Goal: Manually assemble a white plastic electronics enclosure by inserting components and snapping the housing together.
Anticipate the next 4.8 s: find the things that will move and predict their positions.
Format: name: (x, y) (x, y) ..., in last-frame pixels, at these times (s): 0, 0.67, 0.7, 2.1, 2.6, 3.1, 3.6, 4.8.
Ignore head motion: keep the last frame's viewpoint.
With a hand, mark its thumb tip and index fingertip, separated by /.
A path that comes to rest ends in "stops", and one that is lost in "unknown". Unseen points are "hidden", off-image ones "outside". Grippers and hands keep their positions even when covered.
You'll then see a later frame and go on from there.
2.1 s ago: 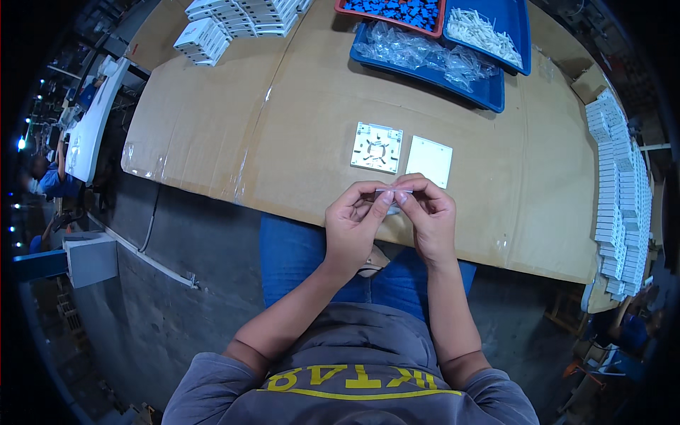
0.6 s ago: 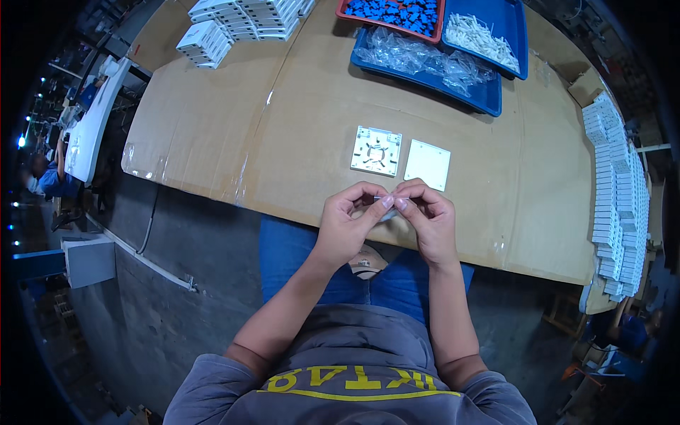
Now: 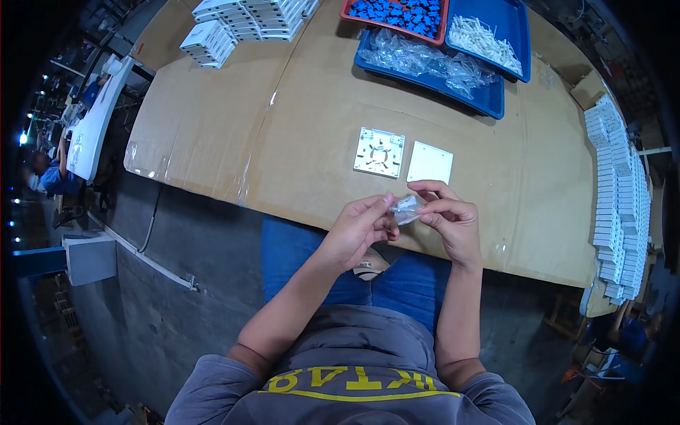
small clear bag of white parts: (405, 209) (401, 202) (400, 201) (394, 199) (391, 202) (388, 197) (389, 200) (380, 154)
left hand: (384, 194)/(401, 208) (388, 202)/(388, 189) (388, 202)/(387, 187) (385, 202)/(389, 186) (383, 204)/(384, 180) (370, 192)/(383, 197) (372, 195)/(380, 196) (367, 149)/(366, 145)
right hand: (420, 218)/(417, 205) (406, 212)/(405, 194) (405, 212)/(404, 194) (408, 198)/(406, 178) (406, 203)/(403, 192) (404, 199)/(402, 196) (407, 205)/(403, 198) (398, 158)/(397, 150)

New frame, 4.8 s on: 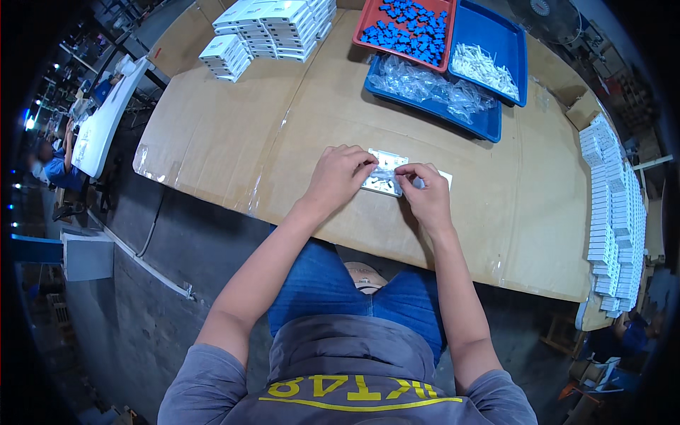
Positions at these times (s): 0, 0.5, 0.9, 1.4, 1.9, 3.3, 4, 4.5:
small blue connector: hidden hidden hidden hidden hidden hidden (470, 15) (467, 111)
left hand: (373, 168)/(372, 165) (376, 179)/(374, 172) (378, 193)/(376, 182) (379, 202)/(382, 187) (379, 204)/(382, 185) (393, 213)/(374, 168) (388, 210)/(374, 167) (386, 206)/(373, 163)
right hand: (401, 178)/(400, 171) (397, 183)/(402, 179) (399, 191)/(400, 189) (404, 191)/(407, 188) (403, 191)/(403, 187) (449, 17)/(450, 11) (471, 26)/(473, 21) (483, 117)/(474, 100)

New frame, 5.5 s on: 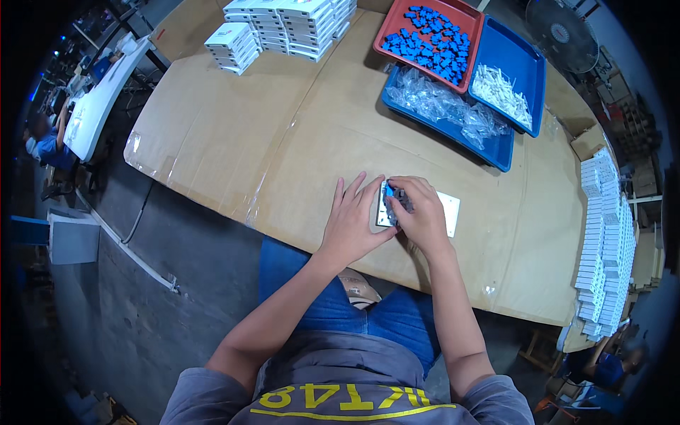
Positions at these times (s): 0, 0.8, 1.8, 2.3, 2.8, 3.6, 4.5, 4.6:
small clear bag of white parts: (401, 205) (401, 205) (401, 205) (351, 215) (364, 225) (391, 257) (393, 267) (392, 268)
white plastic enclosure base: (391, 205) (391, 205) (395, 198) (352, 216) (366, 226) (391, 258) (394, 268) (393, 269)
white enclosure lid with logo: (446, 214) (446, 214) (438, 218) (445, 201) (460, 197) (440, 243) (406, 256) (406, 259)
small blue connector: (389, 191) (388, 187) (388, 176) (368, 221) (386, 240) (407, 273) (412, 281) (412, 281)
left hand: (394, 230)/(383, 178) (391, 229)/(385, 179) (401, 225)/(383, 177) (326, 199)/(345, 184) (330, 201)/(382, 201) (369, 231)/(409, 240) (376, 237)/(412, 241) (375, 237)/(411, 241)
right hand: (394, 200)/(395, 184) (389, 210)/(390, 193) (439, 239)/(442, 210) (461, 200)/(457, 199) (449, 205)/(467, 184) (453, 233)/(438, 206) (408, 262)/(398, 238) (405, 264)/(397, 240)

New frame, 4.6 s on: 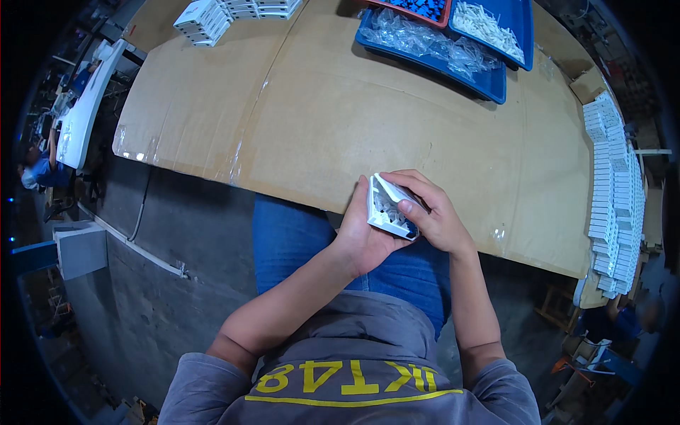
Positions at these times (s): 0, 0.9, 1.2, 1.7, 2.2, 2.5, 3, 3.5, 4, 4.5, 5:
white plastic enclosure base: (389, 212) (395, 205) (397, 205) (382, 198) (386, 213) (386, 215) (396, 204) (403, 219) (387, 195) (400, 205) (401, 216)
white enclosure lid with logo: (396, 193) (399, 187) (400, 187) (398, 197) (398, 211) (395, 214) (396, 213) (405, 231) (390, 201) (398, 216) (402, 226)
small blue connector: (411, 225) (412, 221) (413, 222) hidden hidden hidden hidden hidden hidden (384, 198) hidden
left hand: (365, 179)/(405, 181) (374, 171)/(411, 178) (376, 170)/(412, 180) (364, 166)/(403, 173) (366, 171)/(408, 175) (364, 173)/(407, 175) (389, 204)/(399, 174) (398, 237)/(409, 204) (386, 198)/(388, 167) (401, 224)/(405, 188) (398, 239)/(406, 204)
right hand: (399, 203)/(387, 178) (402, 184)/(387, 177) (401, 183)/(386, 176) (392, 224)/(392, 179) (394, 251)/(393, 192) (390, 254)/(391, 195) (440, 197)/(441, 161) (433, 228)/(422, 205) (394, 229)/(404, 196) (400, 227)/(409, 197) (411, 238)/(413, 206)

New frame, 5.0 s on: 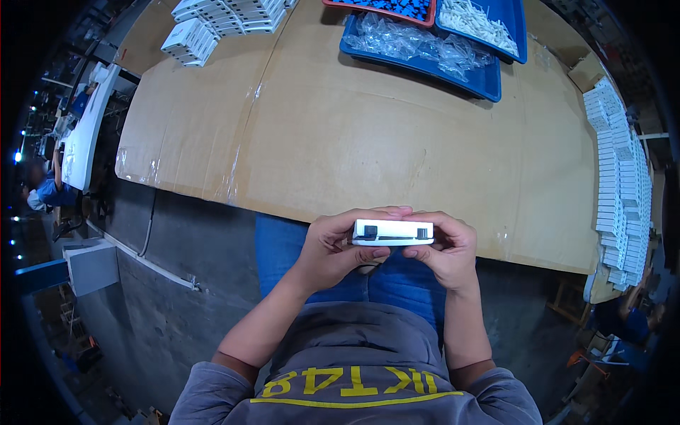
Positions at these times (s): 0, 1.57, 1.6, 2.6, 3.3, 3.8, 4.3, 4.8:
white plastic enclosure base: (392, 231) (391, 226) (389, 226) (382, 223) (388, 217) (387, 227) stops
white enclosure lid with logo: (392, 242) (392, 237) (391, 237) (384, 234) (386, 229) (386, 239) stops
left hand: (388, 255)/(396, 218) (378, 245)/(380, 215) (379, 244)/(380, 216) (382, 235)/(381, 214) (372, 232)/(369, 206) (383, 250)/(385, 219) stops
right hand: (404, 252)/(405, 219) (396, 246)/(405, 211) (395, 245)/(406, 209) (397, 233)/(401, 202) (400, 237)/(410, 205) (391, 251)/(398, 220) stops

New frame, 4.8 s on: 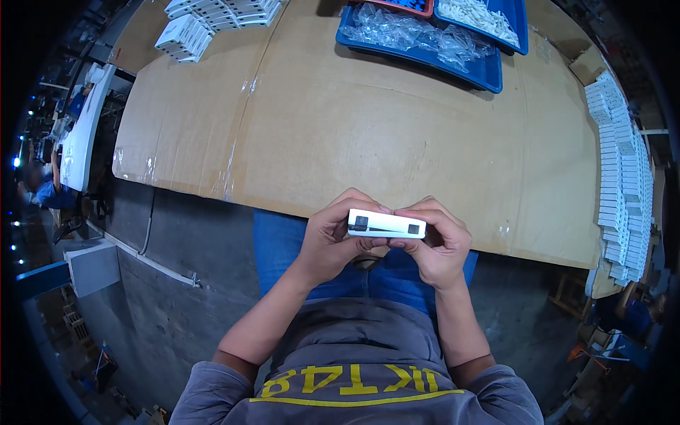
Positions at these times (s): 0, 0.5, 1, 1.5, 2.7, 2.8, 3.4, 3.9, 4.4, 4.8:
white plastic enclosure base: (387, 223) (388, 216) (383, 212) (387, 210) (386, 196) (382, 203) (387, 197) (381, 205) (380, 202) (384, 207)
white enclosure lid with logo: (386, 234) (387, 227) (382, 222) (383, 220) (385, 206) (382, 213) (385, 207) (380, 215) (381, 212) (380, 218)
left hand: (383, 245)/(386, 215) (380, 231)/(379, 201) (375, 225)/(374, 198) (379, 219)/(376, 195) (370, 214)/(365, 184) (368, 216)/(366, 188) (371, 206)/(368, 185) (377, 218)/(371, 193) (380, 217)/(371, 189) (378, 217)/(373, 195)
right hand: (388, 242)/(397, 214) (391, 234)/(399, 205) (388, 227)/(395, 201) (391, 230)/(398, 201) (397, 212)/(408, 187) (391, 219)/(400, 194) (391, 215)/(404, 181) (392, 219)/(396, 198) (388, 224)/(392, 196) (389, 224)/(393, 210)

